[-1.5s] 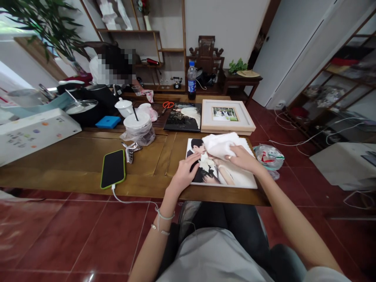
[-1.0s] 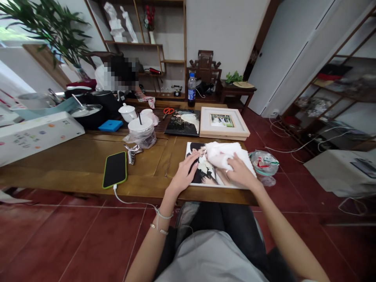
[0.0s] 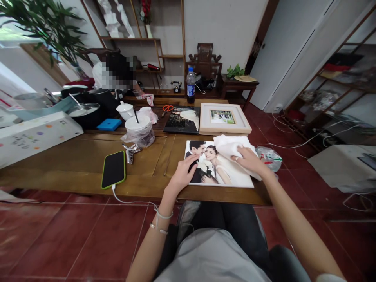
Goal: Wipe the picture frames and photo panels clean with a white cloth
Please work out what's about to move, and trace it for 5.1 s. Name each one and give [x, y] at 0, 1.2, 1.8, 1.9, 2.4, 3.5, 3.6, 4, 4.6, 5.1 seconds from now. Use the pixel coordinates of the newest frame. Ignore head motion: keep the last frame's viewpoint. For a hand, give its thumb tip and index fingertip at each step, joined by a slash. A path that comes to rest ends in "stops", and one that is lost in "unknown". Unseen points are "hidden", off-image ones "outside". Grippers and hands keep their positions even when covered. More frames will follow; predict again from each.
white cloth: [234, 149] [238, 148] [227, 179] [227, 171] [223, 145] [221, 147] [219, 145] [227, 177] [228, 155] [202, 144]
right hand: [233, 157]/[233, 158] [231, 155]/[231, 156] [238, 203]/[234, 207] [233, 190]/[230, 190] [225, 153]/[222, 152] [220, 153]/[217, 152] [217, 153]/[215, 152] [226, 204]/[218, 204] [223, 165]/[221, 164] [206, 150]/[203, 151]

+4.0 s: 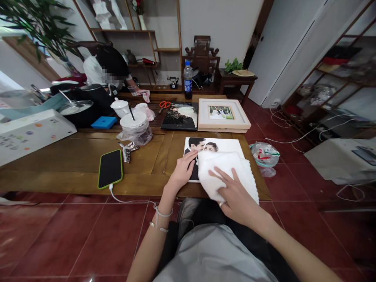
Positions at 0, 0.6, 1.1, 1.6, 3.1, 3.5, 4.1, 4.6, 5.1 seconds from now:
white cloth: [227, 174] [227, 151] [201, 141] [235, 148] [236, 156] [228, 143] [224, 171] [232, 143] [201, 163]
left hand: [195, 160]/[201, 154] [195, 161]/[202, 155] [195, 160]/[201, 155] [195, 160]/[202, 155] [195, 161]/[201, 154] [193, 160]/[200, 154] [191, 161]/[200, 153] [192, 161]/[200, 153] [180, 151]/[180, 141]
right hand: [226, 200]/[218, 200] [223, 161]/[220, 160] [205, 147]/[202, 148] [235, 157]/[231, 156] [242, 163]/[237, 163] [224, 154]/[223, 155] [235, 190]/[228, 187] [232, 151]/[229, 151] [210, 186]/[206, 188]

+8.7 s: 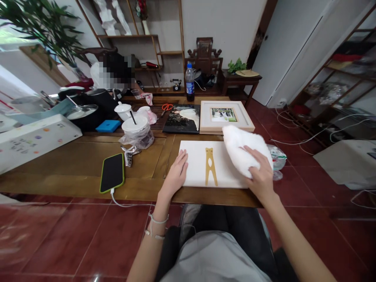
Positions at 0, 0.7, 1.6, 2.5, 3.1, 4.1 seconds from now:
white cloth: [246, 151] [238, 172] [232, 154] [228, 147] [225, 173] [219, 183]
right hand: [245, 171]/[240, 175] [249, 197]/[229, 190] [233, 172]/[221, 166] [221, 158]/[213, 152] [239, 196]/[223, 192] [221, 210]/[208, 210]

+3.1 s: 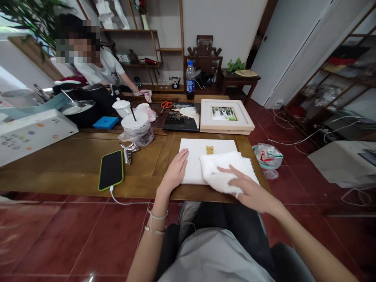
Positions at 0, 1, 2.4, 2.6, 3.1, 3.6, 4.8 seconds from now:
white cloth: [227, 171] [220, 181] [211, 146] [195, 142] [240, 145] [239, 167] [237, 160]
right hand: [240, 193]/[224, 189] [222, 207]/[209, 206] [205, 158]/[197, 152] [192, 150]/[184, 147] [240, 156]/[232, 148] [247, 185]/[233, 174] [243, 172]/[229, 164]

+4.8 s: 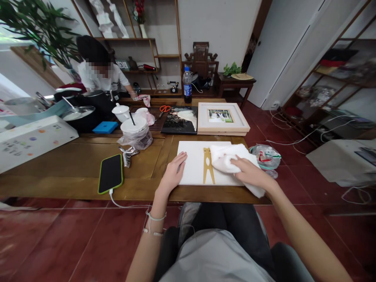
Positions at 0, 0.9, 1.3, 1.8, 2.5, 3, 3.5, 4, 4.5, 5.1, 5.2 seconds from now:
white cloth: [233, 161] [236, 177] [226, 149] [226, 165] [219, 150] [218, 176] [215, 160] [207, 175] [217, 160] [207, 144] [215, 146]
right hand: [239, 172]/[226, 164] [252, 198]/[232, 192] [225, 156]/[217, 155] [230, 184]/[215, 180] [215, 160]/[206, 156] [221, 200]/[203, 196] [217, 170]/[206, 162] [206, 196]/[192, 193] [223, 171]/[211, 168] [203, 145]/[198, 144] [212, 145]/[207, 143]

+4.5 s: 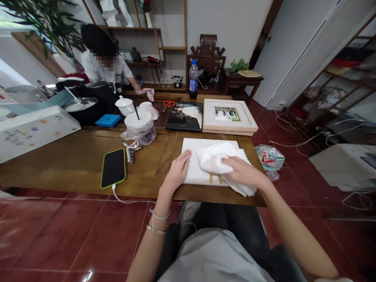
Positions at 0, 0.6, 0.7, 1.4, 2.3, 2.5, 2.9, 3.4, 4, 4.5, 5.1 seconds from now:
white cloth: [223, 161] [213, 143] [221, 145] [274, 154] [239, 161] [244, 178] [236, 147] [242, 171] [235, 155] [233, 164] [227, 151]
right hand: [230, 172]/[217, 168] [209, 144]/[204, 142] [219, 144]/[213, 142] [272, 159]/[272, 155] [239, 180]/[228, 177] [253, 205]/[238, 203] [229, 160]/[224, 155] [245, 196]/[231, 193] [229, 164]/[221, 161] [232, 186]/[221, 185] [224, 163]/[217, 160]

